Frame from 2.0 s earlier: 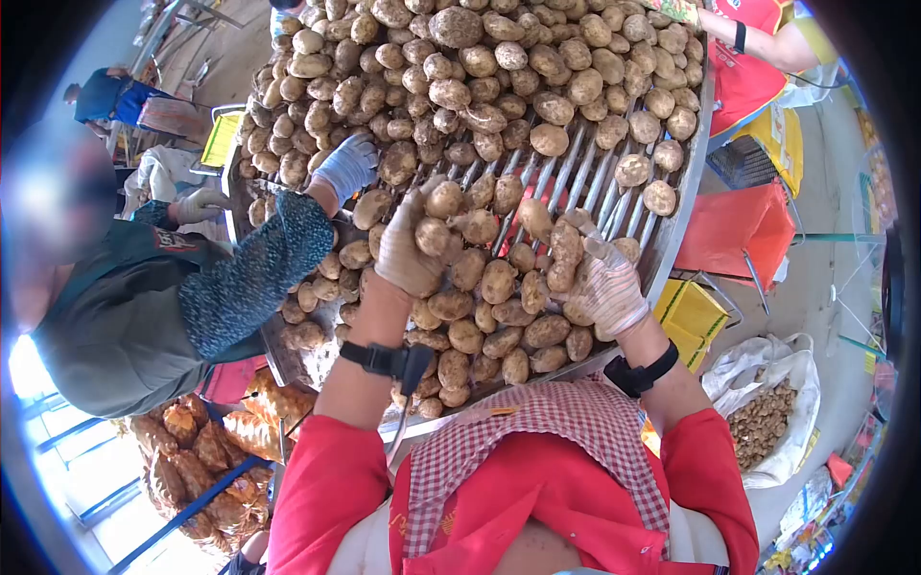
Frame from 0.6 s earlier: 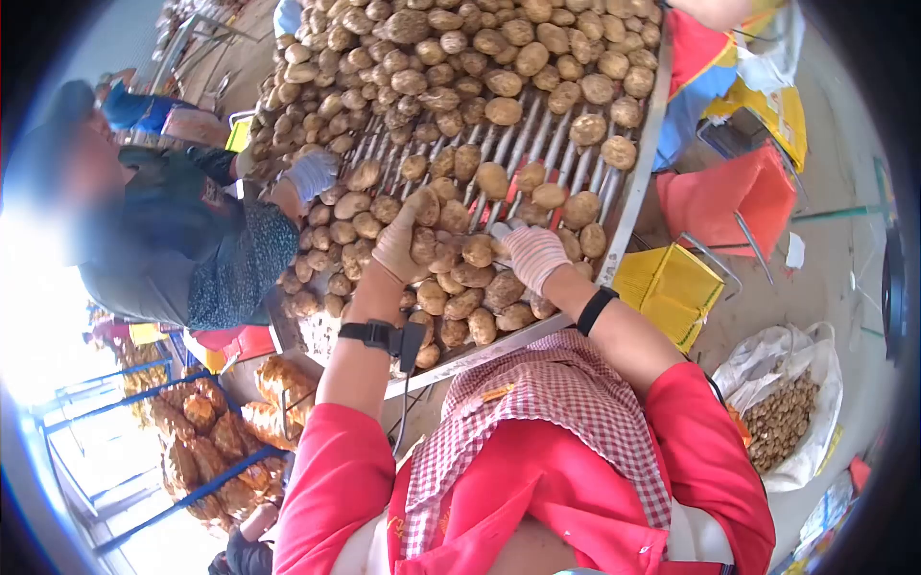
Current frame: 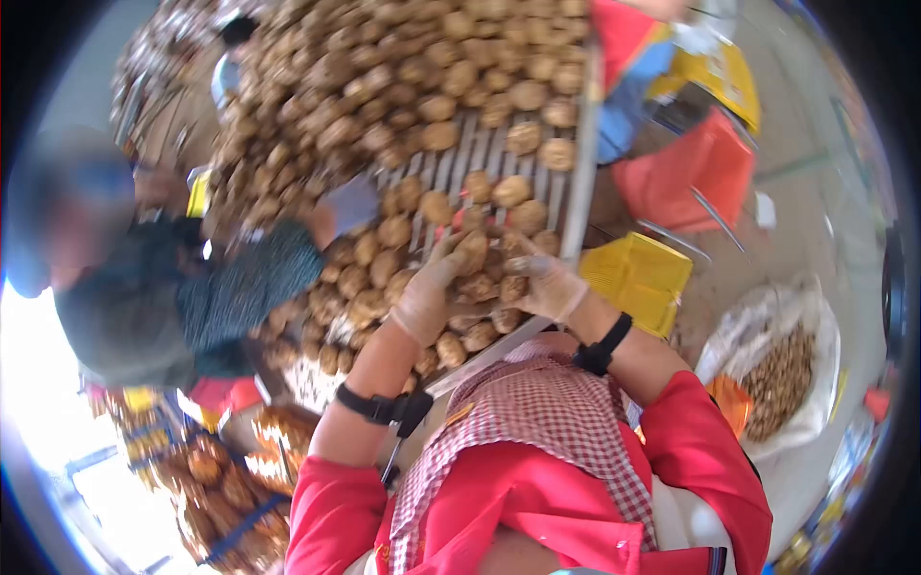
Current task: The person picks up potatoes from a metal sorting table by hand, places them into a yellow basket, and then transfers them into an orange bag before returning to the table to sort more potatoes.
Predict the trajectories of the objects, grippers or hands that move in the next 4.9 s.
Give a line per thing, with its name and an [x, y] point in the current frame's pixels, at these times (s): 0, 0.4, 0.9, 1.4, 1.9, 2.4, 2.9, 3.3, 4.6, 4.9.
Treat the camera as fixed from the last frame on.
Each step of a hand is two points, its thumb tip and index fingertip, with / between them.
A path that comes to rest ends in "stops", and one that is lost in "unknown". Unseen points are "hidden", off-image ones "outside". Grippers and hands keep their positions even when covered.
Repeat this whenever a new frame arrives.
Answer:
handful of potatoes: [482, 262] [676, 324] hidden hidden hidden hidden hidden hidden hidden hidden
orange plastic bag: hidden [698, 423] [698, 423] [698, 423] [698, 423] [698, 423] [698, 423] [698, 423] [691, 410] [629, 370]
left hand: [461, 253]/[473, 243] [694, 309]/[690, 303] [714, 319]/[723, 286] [499, 330]/[496, 302] [410, 398]/[394, 382] [352, 384]/[324, 369] [344, 396]/[321, 389] [380, 411]/[358, 402] [656, 411]/[649, 387] [581, 409]/[576, 406]
right hand: [505, 266]/[483, 229] [696, 329]/[685, 305] [734, 404]/[732, 394] [555, 209]/[552, 177] [446, 328]/[419, 308] [376, 243]/[348, 238] [495, 242]/[492, 218] [701, 317]/[706, 319] [638, 424]/[644, 418] [589, 417]/[586, 410]

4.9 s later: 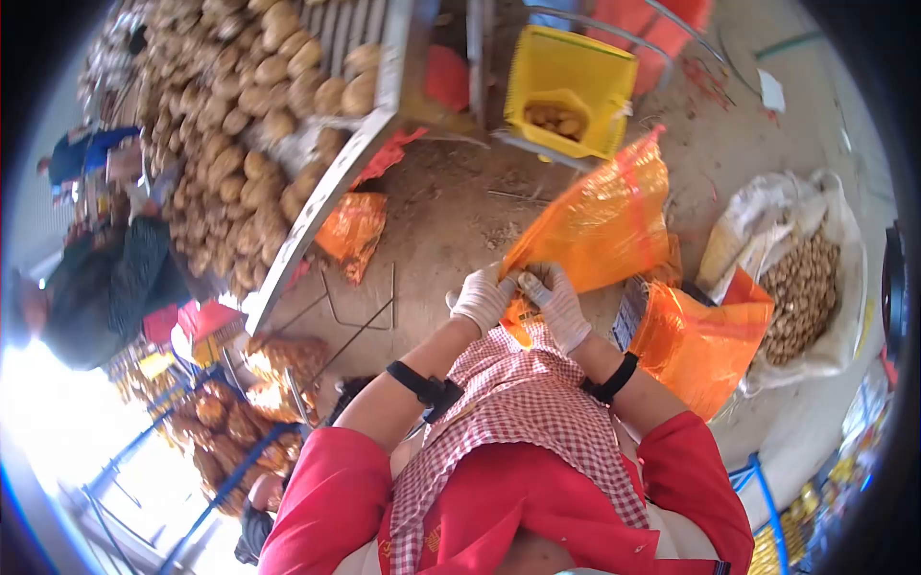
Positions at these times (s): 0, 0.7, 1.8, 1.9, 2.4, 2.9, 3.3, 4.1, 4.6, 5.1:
orange plastic bag: [597, 230] [316, 356] [261, 403] [269, 405] [251, 397] [243, 389] [240, 395] [228, 381] [240, 377] [249, 389]
left hand: [516, 277]/[512, 274] [297, 329]/[311, 323] [281, 402]/[278, 393] [306, 415]/[302, 408] [271, 396]/[266, 389] [273, 390]/[265, 384] [267, 397]/[257, 393] [253, 386]/[249, 381] [271, 380]/[263, 378] [312, 399]/[307, 396]
right hand: [514, 282]/[517, 275] [321, 304]/[323, 304] [298, 398]/[296, 394] [286, 391]/[283, 387] [270, 374]/[267, 371] [249, 350]/[246, 351] [245, 347]/[242, 348] [238, 338]/[231, 339] [246, 334]/[240, 336] [256, 370]/[235, 353]

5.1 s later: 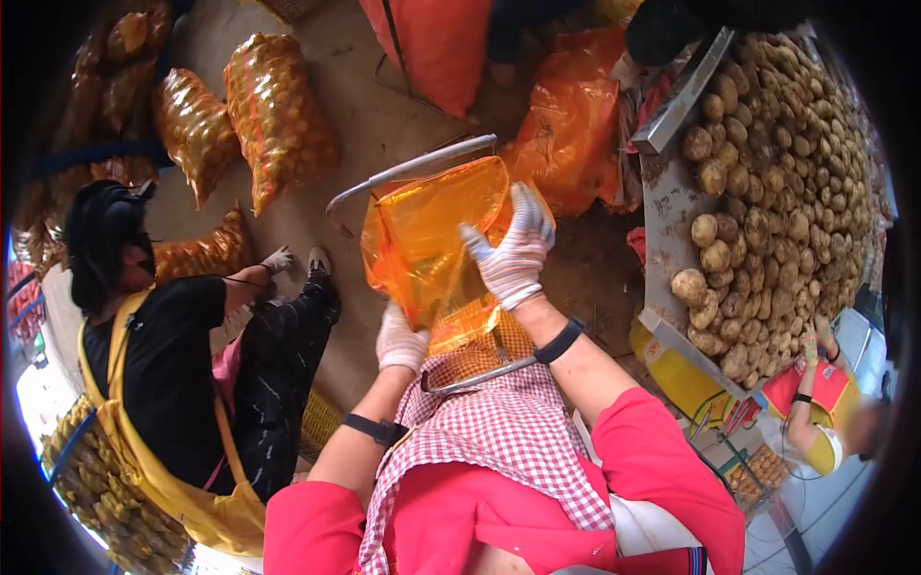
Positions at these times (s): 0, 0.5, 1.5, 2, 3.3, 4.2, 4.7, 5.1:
orange plastic bag: [439, 244] [470, 250] [476, 262] [465, 250] [536, 217] stops
handful of lumpy potatoes: hidden hidden hidden hidden hidden [780, 134] [772, 162] [778, 195]
left hand: [424, 324]/[401, 298] [439, 346]/[430, 335] [445, 355]/[445, 349] [425, 327]/[416, 328] [773, 298]/[795, 277] [786, 108]/[782, 118] [775, 131]/[779, 149] [782, 166]/[783, 178]
right hand: [469, 229]/[513, 184] [566, 276]/[582, 234] [549, 316]/[545, 320] [585, 350]/[592, 338] [785, 278]/[792, 265] [803, 174]/[802, 161] [780, 178]/[778, 165] [813, 163]/[809, 154]

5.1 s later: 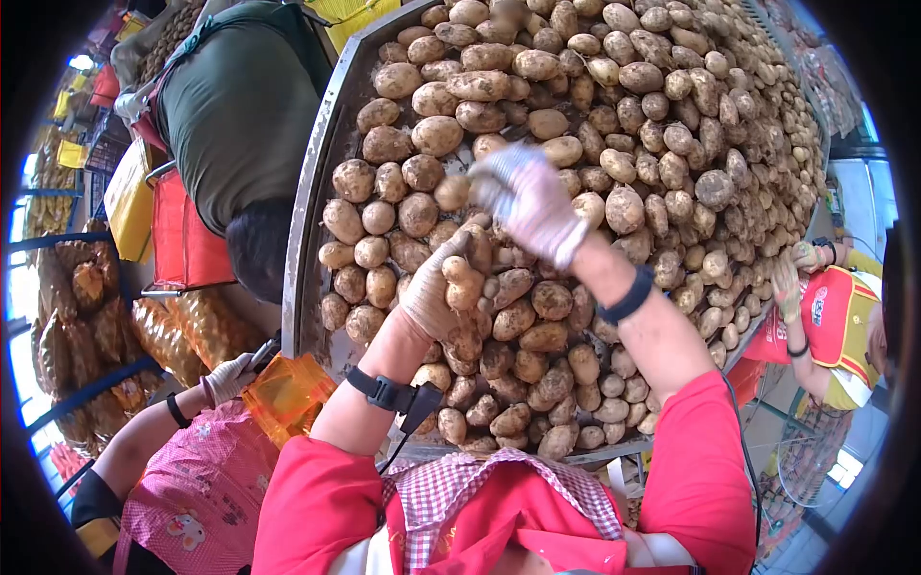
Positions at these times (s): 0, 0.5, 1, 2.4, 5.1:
handful of lumpy potatoes: [465, 273] [399, 314] [408, 382] [471, 474] [535, 492]
left hand: [452, 229]/[486, 227] [371, 279]/[408, 264] [355, 362]/[395, 331] [439, 456]/[484, 437] [500, 446]/[525, 428]
right hand: [471, 191]/[473, 173] [514, 131]/[503, 107] [477, 347]/[470, 303] [539, 469]/[526, 448] [672, 341]/[695, 315]

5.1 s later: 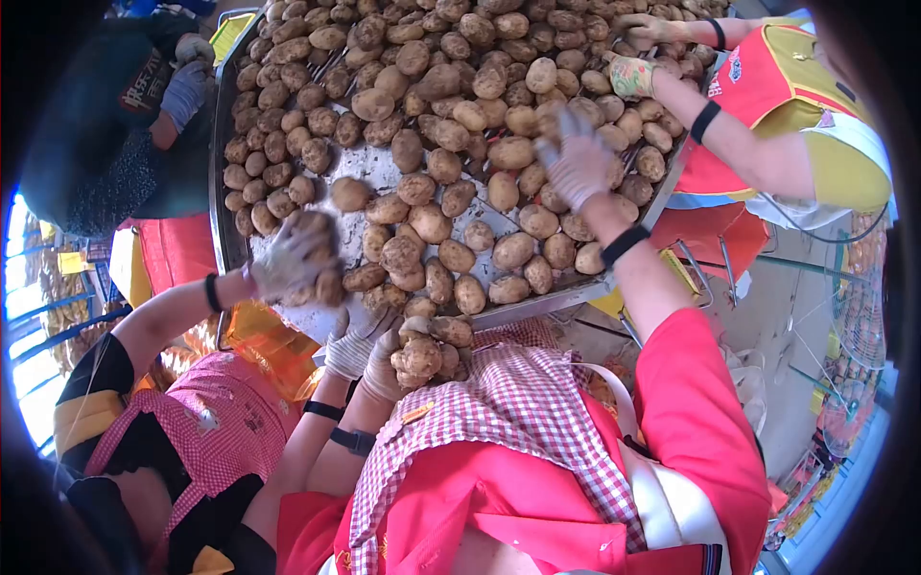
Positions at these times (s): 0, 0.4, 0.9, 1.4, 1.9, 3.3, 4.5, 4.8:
handful of lumpy potatoes: [429, 354] [436, 354] [412, 358] [447, 338] [504, 374] [445, 337] [432, 300] [434, 298]
left hand: [353, 294]/[389, 277] [392, 332]/[434, 322] [370, 347]/[417, 333] [415, 302]/[467, 297] [476, 355]/[527, 344] [414, 306]/[479, 308] [399, 263]/[459, 264] [397, 262]/[457, 265]
right hand: [539, 144]/[559, 109] [583, 139]/[579, 124] [556, 151]/[551, 134] [459, 312]/[438, 293] [464, 259]/[452, 232] [454, 70]/[463, 49] [423, 66]/[418, 58] [407, 82]/[406, 65]

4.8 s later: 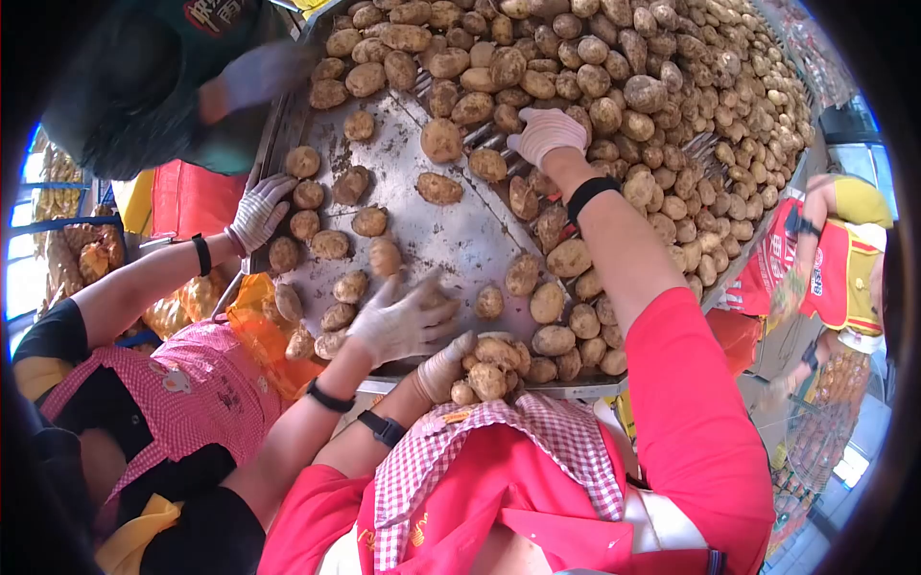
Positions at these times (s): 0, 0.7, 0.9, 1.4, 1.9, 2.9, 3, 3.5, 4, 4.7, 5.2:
handful of lumpy potatoes: [489, 371] [582, 388] [631, 435] [663, 475] [652, 464] [629, 459] [630, 459] [643, 458] [628, 479] hidden hidden
small bunch of muddy potatoes: hidden [643, 378] [637, 445] hidden hidden hidden hidden hidden hidden hidden hidden
left hand: [468, 329]/[514, 342] [580, 336]/[610, 366] [643, 397]/[646, 428] [684, 450]/[672, 471] [675, 435]/[657, 445] [651, 434]/[648, 447] [656, 434]/[649, 446] [661, 431]/[654, 445] [658, 456]/[635, 458] [574, 352]/[580, 334] [570, 286]/[583, 252]
right hand: [524, 138]/[525, 117] [652, 378]/[641, 367] [643, 444]/[637, 434] [679, 506]/[695, 495] [648, 482]/[674, 452] [662, 486]/[660, 481] [681, 534]/[688, 522] [636, 474]/[660, 454] [631, 487]/[629, 479] [667, 390]/[686, 378] [609, 285]/[637, 250]

